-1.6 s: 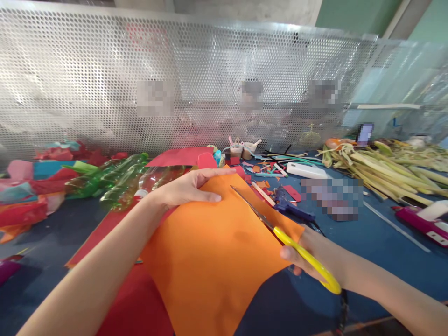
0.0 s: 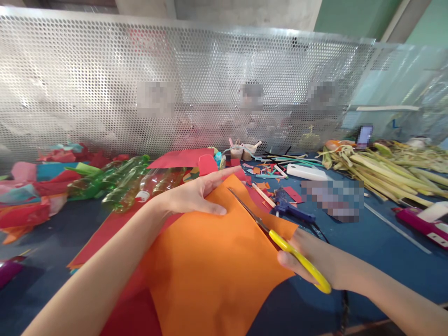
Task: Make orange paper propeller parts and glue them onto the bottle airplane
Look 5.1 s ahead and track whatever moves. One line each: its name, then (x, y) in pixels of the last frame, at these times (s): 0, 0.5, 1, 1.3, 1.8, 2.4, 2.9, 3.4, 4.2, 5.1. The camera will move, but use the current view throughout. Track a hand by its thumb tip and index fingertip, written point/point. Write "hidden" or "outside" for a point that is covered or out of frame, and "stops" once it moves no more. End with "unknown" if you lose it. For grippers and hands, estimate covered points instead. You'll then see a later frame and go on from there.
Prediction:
large orange paper sheet: (216, 261) (221, 267) (218, 269) (218, 268) (218, 271) (216, 269) (215, 269) (215, 270) (173, 238) (173, 238)
yellow-handled scissors: (280, 241) (277, 240) (275, 239) (273, 237) (267, 234) (263, 230) (258, 226) (260, 217) (280, 198) (296, 191)
orange paper strip: hidden hidden hidden hidden (241, 196) (246, 198) (245, 201) hidden hidden (251, 233)
left hand: (228, 214)/(240, 168) (232, 218)/(239, 156) (231, 219)/(239, 158) (231, 216)/(230, 160) (232, 216)/(230, 164) (234, 204)/(237, 171) (237, 202)/(243, 184) (237, 207)/(244, 189) unknown
right hand: (269, 255)/(290, 265) (275, 253)/(271, 254) (266, 254)/(288, 253) (268, 254)/(282, 254) (263, 248)/(246, 233) (253, 238)/(244, 235) (248, 235)/(261, 240) (253, 221)/(250, 236) (277, 193)/(282, 192) (293, 189)/(302, 196)

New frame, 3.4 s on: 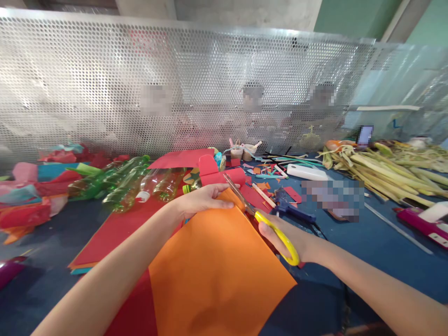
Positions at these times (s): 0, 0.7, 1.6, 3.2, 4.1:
large orange paper sheet: (216, 271) (173, 238) stops
yellow-handled scissors: (260, 217) (280, 198) (296, 191) (247, 177) (250, 177)
orange paper strip: hidden hidden (251, 233) (255, 253) (255, 253)
cream-white marker pen: (264, 195) (264, 195) (264, 195) (264, 195) (263, 205)
right hand: (253, 221)/(251, 236) (277, 193)/(282, 192) (293, 189)/(302, 196) (247, 177)/(248, 172) (261, 199)/(250, 202)

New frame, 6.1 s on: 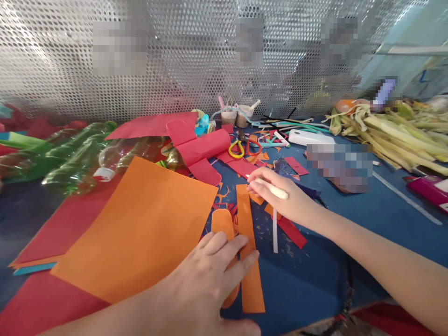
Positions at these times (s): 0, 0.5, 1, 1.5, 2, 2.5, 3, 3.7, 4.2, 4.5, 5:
orange paper strip: (249, 245) (242, 233) (263, 218) (251, 231) (258, 245) (275, 245) (269, 248) (267, 274) (264, 278) (258, 282) (255, 286)
rounded orange paper propeller piece: (224, 243) (222, 228) (223, 252) (226, 254) (228, 254) (227, 253) (227, 225) (220, 213) stops
cream-white marker pen: (268, 188) (265, 193) (270, 200) (275, 193) (265, 191) (281, 177) (277, 180) (264, 227) (259, 231) (256, 235) (253, 244)
left hand: (255, 326)/(257, 254) (245, 270)/(249, 253) (207, 255)/(224, 234) (214, 277)/(223, 249) (214, 275)/(230, 243) (216, 291)/(231, 243) (219, 235)/(236, 211) (218, 226)/(225, 220) (217, 233)/(228, 231) (213, 239)/(230, 233) (219, 237)/(230, 231)
right hand: (251, 183)/(251, 186) (250, 206)/(246, 200) (250, 206)/(247, 204) (252, 193)/(256, 196) (257, 196)/(256, 190) (262, 183)/(271, 175) (257, 189)/(265, 179) (244, 233)/(248, 230) (239, 239)/(240, 236) (235, 243)/(237, 240) (236, 246)/(235, 246)

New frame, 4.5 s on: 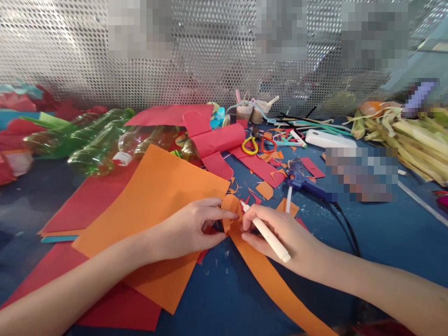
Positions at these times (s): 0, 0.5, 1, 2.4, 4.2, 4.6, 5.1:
large orange paper sheet: (154, 213) (154, 213) (154, 213) (154, 213) (156, 222) (151, 221) (177, 210)
orange paper strip: (270, 278) (266, 281) (265, 277) (292, 288) (260, 139) (255, 140) (251, 143)
rounded orange paper propeller piece: (230, 210) (231, 210) (230, 211) (233, 217) (261, 219) stops
cream-white marker pen: (267, 232) (263, 241) (278, 237) (271, 240) (284, 132) (288, 125) (269, 162)
left hand: (223, 231)/(240, 227) (230, 229)/(240, 226) (228, 229)/(236, 224) (232, 224)/(239, 208) (154, 151)/(144, 139) (145, 145)/(147, 148) (148, 138)/(146, 138)
right hand: (245, 238)/(248, 235) (246, 241)/(246, 240) (253, 248)/(259, 235) (260, 250)/(257, 242) (274, 129)/(276, 124) (277, 134)/(273, 125) (263, 149)/(255, 146)

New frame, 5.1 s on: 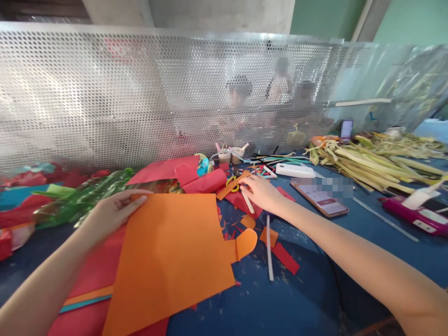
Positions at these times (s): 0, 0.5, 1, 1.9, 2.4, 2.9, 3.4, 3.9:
large orange paper sheet: (175, 254) (179, 255) (186, 275) (190, 277) (192, 271) stops
left hand: (153, 198)/(150, 197) (150, 210)/(153, 206) (145, 234)/(157, 231) (144, 242)/(162, 236) (146, 235)/(166, 227) (147, 237)/(166, 230) (148, 239)/(165, 230) (142, 240)/(163, 231)
right hand: (242, 188)/(236, 186) (213, 209)/(207, 202) (217, 218)/(203, 222) (217, 224)/(207, 226) (218, 213)/(204, 213) unknown

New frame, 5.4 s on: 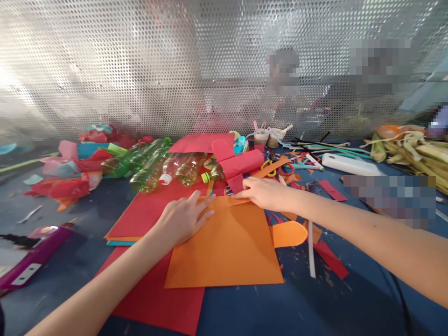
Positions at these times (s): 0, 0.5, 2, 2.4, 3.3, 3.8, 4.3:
large orange paper sheet: (225, 243) (225, 241) (218, 235) (198, 239) outside (409, 322) (352, 321)
rounded orange paper propeller piece: (288, 234) (288, 234) (288, 234) (288, 234) (281, 235) (270, 225) (261, 224)
left hand: (209, 210)/(212, 195) (207, 210)/(209, 194) (193, 193)/(187, 182) (167, 180)/(172, 171) (271, 258)/(257, 242) (264, 225)/(261, 233) (256, 234)/(253, 240)
right hand: (250, 193)/(233, 197) (269, 194)/(252, 197) (252, 199)/(250, 190) (251, 192)/(252, 185) (320, 224)/(329, 231) (299, 230)/(302, 235) (269, 245)/(279, 242)

